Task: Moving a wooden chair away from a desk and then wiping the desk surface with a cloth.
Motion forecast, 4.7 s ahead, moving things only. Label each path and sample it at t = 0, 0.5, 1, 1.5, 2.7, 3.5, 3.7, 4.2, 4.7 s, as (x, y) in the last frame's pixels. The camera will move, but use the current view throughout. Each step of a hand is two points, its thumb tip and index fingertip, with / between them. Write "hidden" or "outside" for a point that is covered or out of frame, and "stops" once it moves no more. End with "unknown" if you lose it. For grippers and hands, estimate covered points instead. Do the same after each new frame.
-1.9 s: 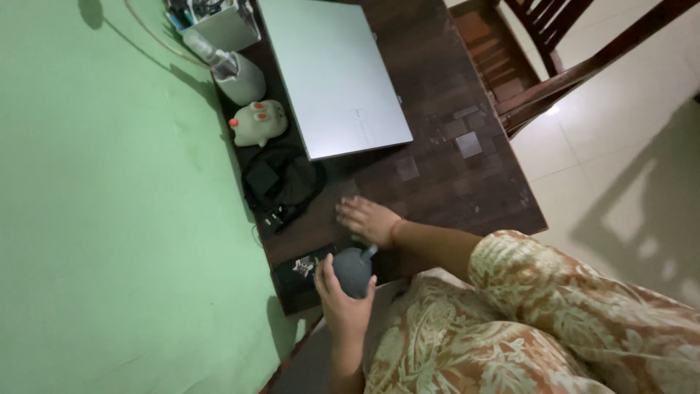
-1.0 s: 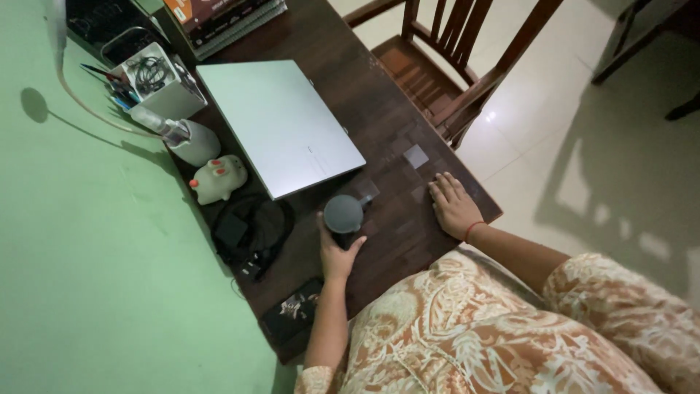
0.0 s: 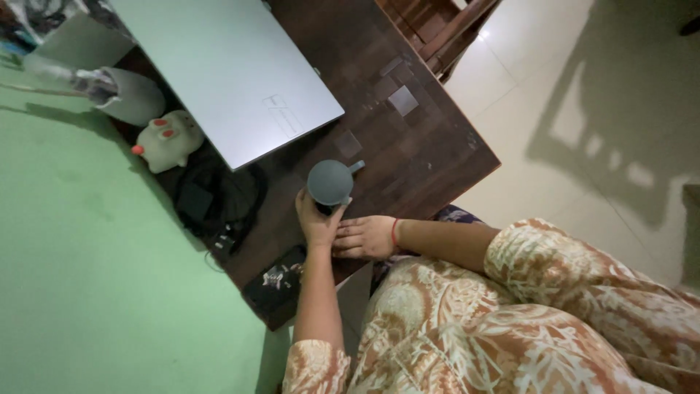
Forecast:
left hand: (349, 201)/(319, 183) (344, 199)/(312, 183) (350, 203)/(322, 186) (352, 205)/(321, 185) (353, 201)/(313, 184) (356, 202)/(315, 178) (355, 208)/(317, 176) (357, 206)/(319, 175) (364, 192)/(319, 172)
right hand: (357, 255)/(336, 253) (412, 173)/(401, 151) (410, 159)/(414, 132) (420, 144)/(416, 123) (400, 168)/(391, 146) (363, 126)/(354, 105) (370, 128)/(359, 108) (370, 60)/(370, 37) (298, 7)/outside

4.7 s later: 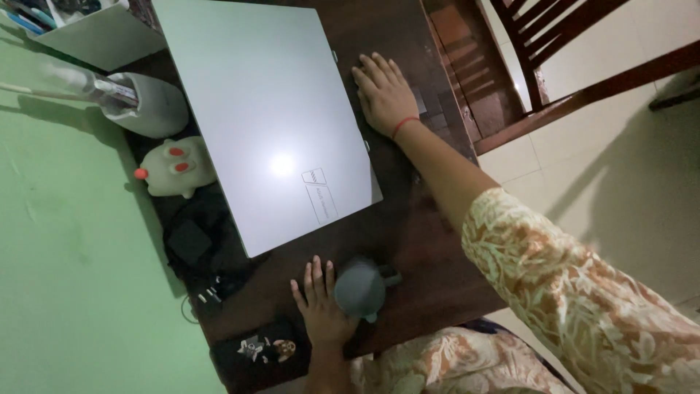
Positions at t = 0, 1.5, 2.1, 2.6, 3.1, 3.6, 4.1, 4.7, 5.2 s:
left hand: (366, 297)/(326, 263) (351, 305)/(320, 265) (342, 307)/(311, 273) (335, 306)/(301, 274) (331, 304)/(298, 271) (332, 304)/(298, 271) (335, 303)/(300, 272) (332, 305)/(305, 276) (328, 300)/(308, 272)
right hand: (360, 89)/(355, 67) (438, 165)/(456, 148) (467, 247)/(481, 236) (469, 285)/(483, 274) (385, 279)/(398, 255) (427, 240)/(438, 221) (415, 270)/(430, 252) (415, 288)/(421, 264) (396, 246)/(400, 222)

